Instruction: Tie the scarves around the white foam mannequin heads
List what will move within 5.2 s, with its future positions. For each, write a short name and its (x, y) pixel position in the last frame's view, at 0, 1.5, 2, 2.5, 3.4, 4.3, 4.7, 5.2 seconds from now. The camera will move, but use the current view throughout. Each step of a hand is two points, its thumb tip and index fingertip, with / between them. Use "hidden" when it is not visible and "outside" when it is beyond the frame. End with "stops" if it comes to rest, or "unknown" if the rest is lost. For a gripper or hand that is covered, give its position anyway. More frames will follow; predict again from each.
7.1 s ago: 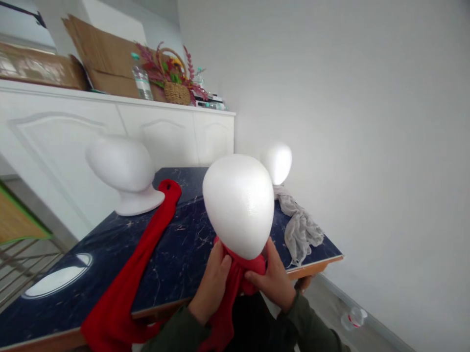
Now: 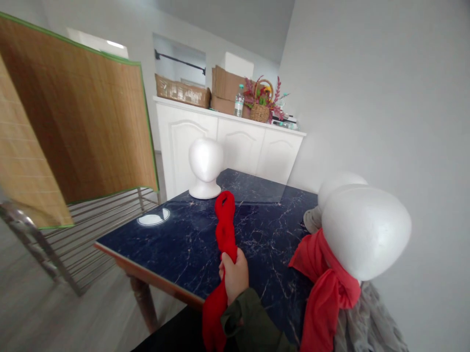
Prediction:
white foam mannequin head: (206, 164) (205, 161) (218, 217) (257, 234) (258, 230) stops
bright red scarf: (227, 249) (226, 233) (239, 296) (265, 326) (215, 226) (233, 299) (227, 317) (208, 306)
right hand: (223, 253)/(224, 251) (228, 248)/(230, 246) (252, 234)/(251, 230) (266, 255)/(262, 251) (247, 274)/(265, 250) (248, 324)/(245, 308) (277, 315)/(280, 313) (279, 275)/(278, 277)

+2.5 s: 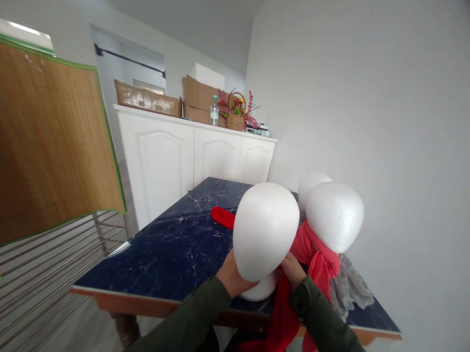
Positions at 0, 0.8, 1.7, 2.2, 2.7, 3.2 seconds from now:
bright red scarf: (283, 311) (219, 237) (253, 296) (250, 315) (230, 311) (253, 310)
right hand: (271, 252)/(266, 250) (258, 273)/(268, 249) (273, 311)/(265, 300) (289, 300)/(291, 297) (283, 266)/(282, 269) (286, 269)/(285, 267)

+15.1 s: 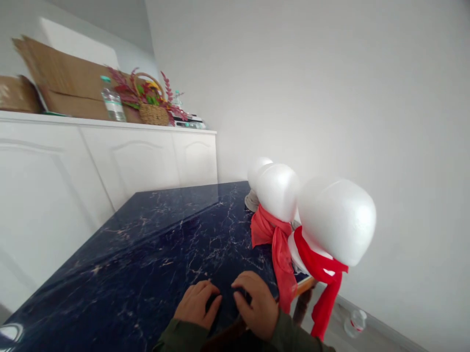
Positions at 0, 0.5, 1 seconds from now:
white foam mannequin head: (334, 224) (334, 221) (376, 243)
bright red scarf: (319, 267) (318, 264) (329, 273)
right hand: (243, 295)/(237, 293) (324, 257)/(338, 242) (335, 260)/(335, 246)

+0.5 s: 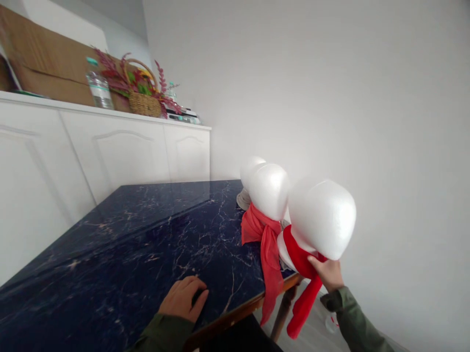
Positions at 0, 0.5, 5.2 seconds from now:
white foam mannequin head: (320, 220) (355, 240) (179, 204)
bright red scarf: (303, 260) (313, 268) hidden
right hand: (309, 253)/(322, 240) (319, 256)/(320, 244) unknown

